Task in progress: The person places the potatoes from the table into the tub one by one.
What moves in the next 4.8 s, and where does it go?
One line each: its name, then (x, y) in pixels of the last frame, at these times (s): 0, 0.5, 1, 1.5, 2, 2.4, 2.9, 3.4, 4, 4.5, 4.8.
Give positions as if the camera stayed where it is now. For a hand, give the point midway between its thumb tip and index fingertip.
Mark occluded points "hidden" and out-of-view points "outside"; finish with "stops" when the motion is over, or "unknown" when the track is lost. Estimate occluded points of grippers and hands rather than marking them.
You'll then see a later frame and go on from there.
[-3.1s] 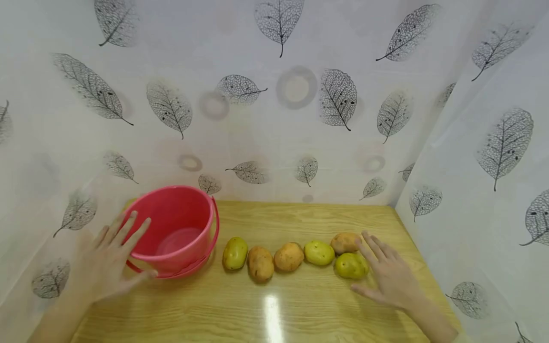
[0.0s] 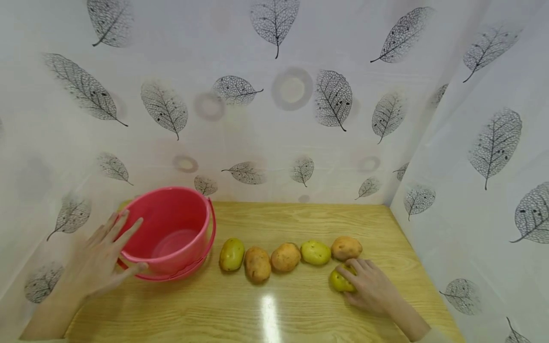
yellow-green potato with dark spots: (343, 278) (334, 277) (319, 269) (299, 262) (278, 256) (262, 249) (236, 241) (214, 232) (191, 225) (183, 222) (179, 222)
right hand: (340, 282) (331, 281) (314, 272) (295, 266) (273, 259) (256, 252) (233, 244) (209, 233) (188, 228) (180, 224) (176, 224)

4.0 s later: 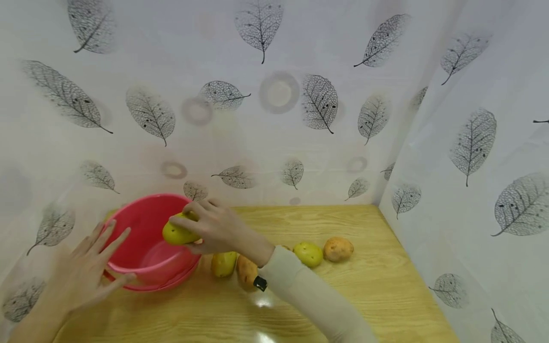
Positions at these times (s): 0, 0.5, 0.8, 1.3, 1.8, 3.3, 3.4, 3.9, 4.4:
yellow-green potato with dark spots: (180, 231) (172, 229) (167, 228) (164, 232) (165, 232) (169, 246) stops
right hand: (176, 234) (168, 231) (164, 231) (161, 235) (162, 235) (194, 240) (199, 241) (232, 248) (259, 250)

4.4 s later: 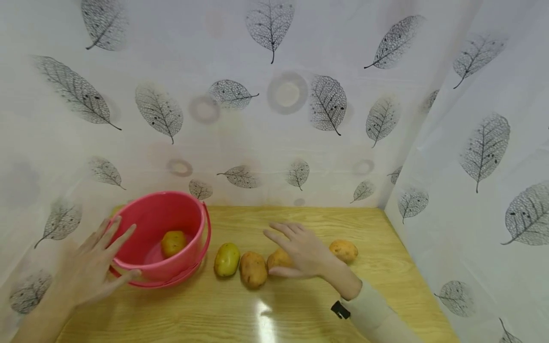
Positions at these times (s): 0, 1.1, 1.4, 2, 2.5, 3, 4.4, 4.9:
orange-brown potato: (343, 252) (343, 252) (343, 252) (343, 252) (342, 253) (342, 252) (329, 240) (316, 239)
right hand: (264, 251) (322, 249) (327, 250) (333, 252) (337, 253) (338, 253) (324, 238) (311, 237)

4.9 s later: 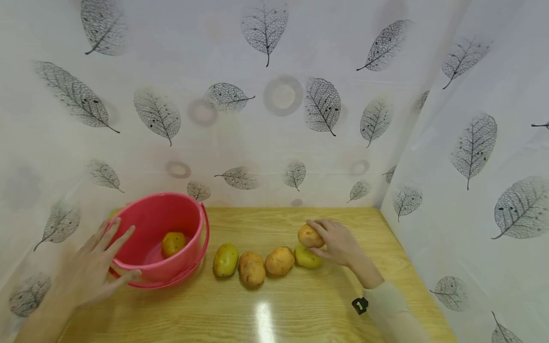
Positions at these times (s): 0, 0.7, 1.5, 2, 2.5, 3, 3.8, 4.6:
orange-brown potato: (312, 236) (288, 234) (250, 231) (229, 227) (204, 225) (182, 226) (170, 229) (170, 229)
right hand: (307, 236) (283, 234) (245, 231) (222, 228) (199, 227) (177, 227) (167, 230) (166, 230)

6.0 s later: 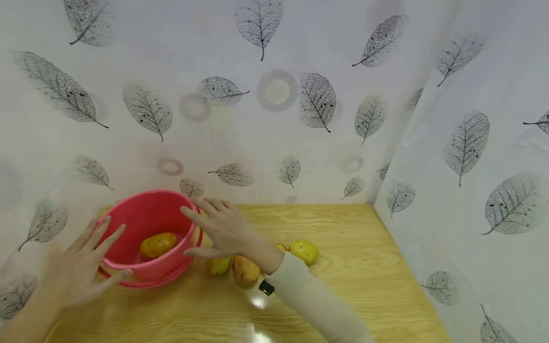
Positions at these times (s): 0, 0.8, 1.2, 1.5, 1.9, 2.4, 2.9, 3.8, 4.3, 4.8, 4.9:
right hand: (182, 232) (227, 247) (249, 252) (263, 252) (280, 253) (292, 252) (296, 253) stops

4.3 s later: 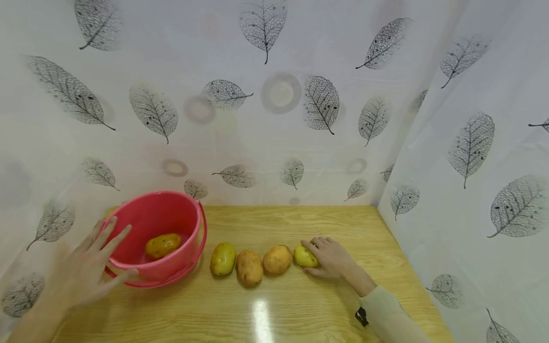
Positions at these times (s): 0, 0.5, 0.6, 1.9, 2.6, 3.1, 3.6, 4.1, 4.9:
pale yellow potato: (307, 255) (307, 255) (307, 254) (281, 247) (265, 246) (257, 243) (248, 239) (231, 234) (190, 231)
right hand: (302, 256) (302, 256) (302, 256) (276, 249) (258, 249) (249, 245) (239, 241) (220, 237) (181, 234)

